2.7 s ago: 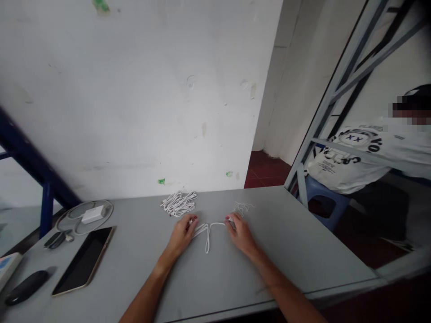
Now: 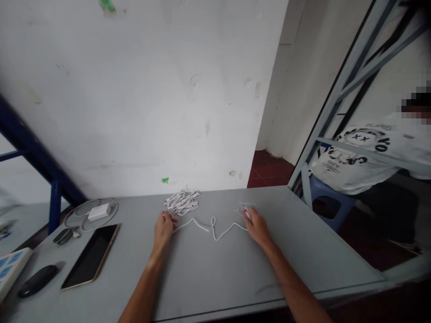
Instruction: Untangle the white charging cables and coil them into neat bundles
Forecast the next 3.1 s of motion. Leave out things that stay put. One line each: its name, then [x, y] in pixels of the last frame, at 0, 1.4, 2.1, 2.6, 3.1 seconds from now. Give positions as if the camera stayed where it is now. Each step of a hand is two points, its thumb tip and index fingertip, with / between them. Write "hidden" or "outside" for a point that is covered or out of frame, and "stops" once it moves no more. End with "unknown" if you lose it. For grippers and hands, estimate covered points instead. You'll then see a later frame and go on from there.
white charging cable: [213, 230] [221, 218] [221, 220] [216, 220] [217, 218]
left hand: [167, 211]/[172, 218] [223, 220]/[226, 215] [227, 229]/[223, 226] [223, 232]/[223, 225] [212, 214]/[213, 227]

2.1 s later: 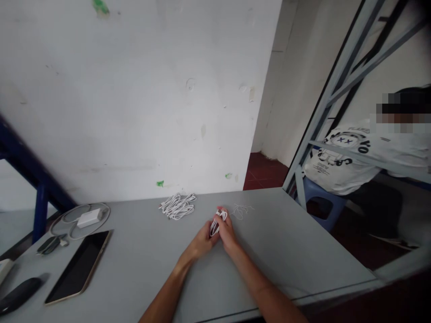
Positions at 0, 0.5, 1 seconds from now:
left hand: [223, 233]/[219, 230] [219, 237]/[220, 229] [208, 218]/[209, 231]
right hand: [216, 217]/[218, 210] [211, 219]/[213, 216] [208, 222]/[213, 214]

